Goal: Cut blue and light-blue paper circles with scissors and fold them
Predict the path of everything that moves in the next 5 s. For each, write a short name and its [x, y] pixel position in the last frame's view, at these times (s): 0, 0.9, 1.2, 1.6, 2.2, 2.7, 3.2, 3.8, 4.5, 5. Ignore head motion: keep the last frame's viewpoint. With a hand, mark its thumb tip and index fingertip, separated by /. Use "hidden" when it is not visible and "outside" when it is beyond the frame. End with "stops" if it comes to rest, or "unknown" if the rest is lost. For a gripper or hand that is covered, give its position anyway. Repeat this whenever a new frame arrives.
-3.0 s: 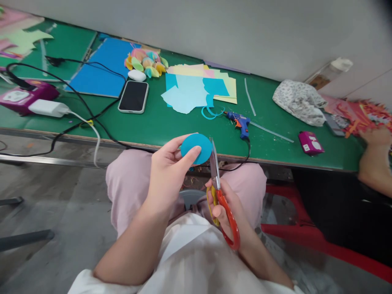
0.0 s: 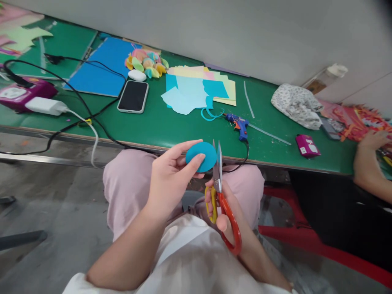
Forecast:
left hand: [205, 155]/[199, 141] [204, 153]/[198, 139] [203, 152]/[197, 138] [200, 151]/[195, 136] [198, 149]/[192, 135] [205, 155]/[199, 140] [204, 154]/[200, 140] [204, 156]/[199, 141] [202, 154]/[199, 139] [206, 157]/[204, 141]
right hand: [222, 228]/[205, 187] [221, 223]/[207, 189] [222, 222]/[207, 190] [221, 220]/[206, 190] [222, 223]/[207, 189] [221, 223]/[206, 186] [219, 213]/[207, 186] [221, 216]/[207, 186] [219, 215]/[207, 186] [221, 226]/[206, 185]

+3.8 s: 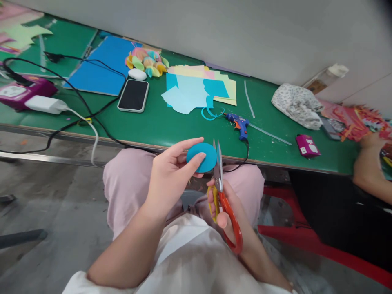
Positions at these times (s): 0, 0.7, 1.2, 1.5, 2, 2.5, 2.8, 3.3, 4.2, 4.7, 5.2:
blue paper circle: [202, 158] [200, 156] [204, 159] [205, 159] [205, 160] [202, 157] [201, 156] [198, 155] [195, 152] [198, 155] [202, 158]
left hand: [204, 155]/[200, 140] [203, 153]/[199, 138] [207, 156]/[204, 140] [208, 156]/[205, 142] [208, 156]/[205, 141] [205, 154]/[201, 138] [203, 153]/[199, 137] [201, 151]/[194, 132] [198, 147]/[187, 125] [201, 150]/[191, 128] [206, 155]/[197, 133]
right hand: [222, 216]/[207, 185] [219, 214]/[208, 186] [221, 226]/[206, 184] [225, 223]/[209, 184] [221, 219]/[208, 185] [213, 199]/[207, 187] [220, 213]/[208, 188] [212, 211]/[208, 190] [217, 222]/[208, 192] stops

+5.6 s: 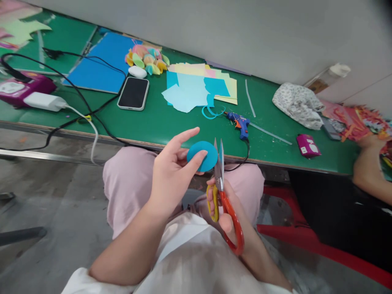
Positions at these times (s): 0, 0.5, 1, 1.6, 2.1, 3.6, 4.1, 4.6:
blue paper circle: [203, 156] [203, 156] [201, 154] [198, 153] [196, 151] [199, 154] stops
left hand: [206, 152]/[198, 131] [206, 153]/[198, 130] [204, 150]/[196, 126] [201, 148]/[193, 125] [199, 147]/[190, 123] [209, 155]/[197, 125] [210, 156]/[200, 127] [207, 154]/[197, 126]
right hand: [217, 220]/[207, 185] [226, 218]/[207, 187] [216, 207]/[206, 189] [219, 220]/[208, 190] [215, 221]/[209, 192] unknown

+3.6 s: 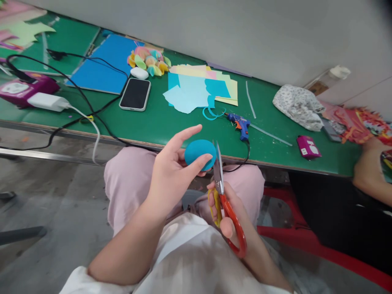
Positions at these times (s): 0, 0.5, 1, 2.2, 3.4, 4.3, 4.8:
blue paper circle: [200, 155] [201, 155] [200, 154] [197, 150] [201, 150] [208, 157] [208, 157]
left hand: [209, 155]/[199, 127] [211, 157]/[201, 128] [208, 155]/[198, 127] [203, 150]/[192, 124] [207, 152]/[194, 125] [213, 161]/[206, 134] [214, 160]/[205, 134]

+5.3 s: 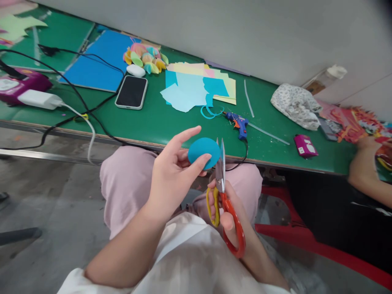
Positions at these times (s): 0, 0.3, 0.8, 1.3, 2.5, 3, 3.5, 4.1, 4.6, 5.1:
left hand: [209, 156]/[199, 129] [207, 154]/[196, 126] [204, 152]/[191, 125] [200, 149]/[189, 122] [210, 157]/[199, 128] [210, 156]/[198, 129] [211, 157]/[199, 130] [210, 156]/[199, 129] [209, 154]/[196, 128] [206, 153]/[193, 126]

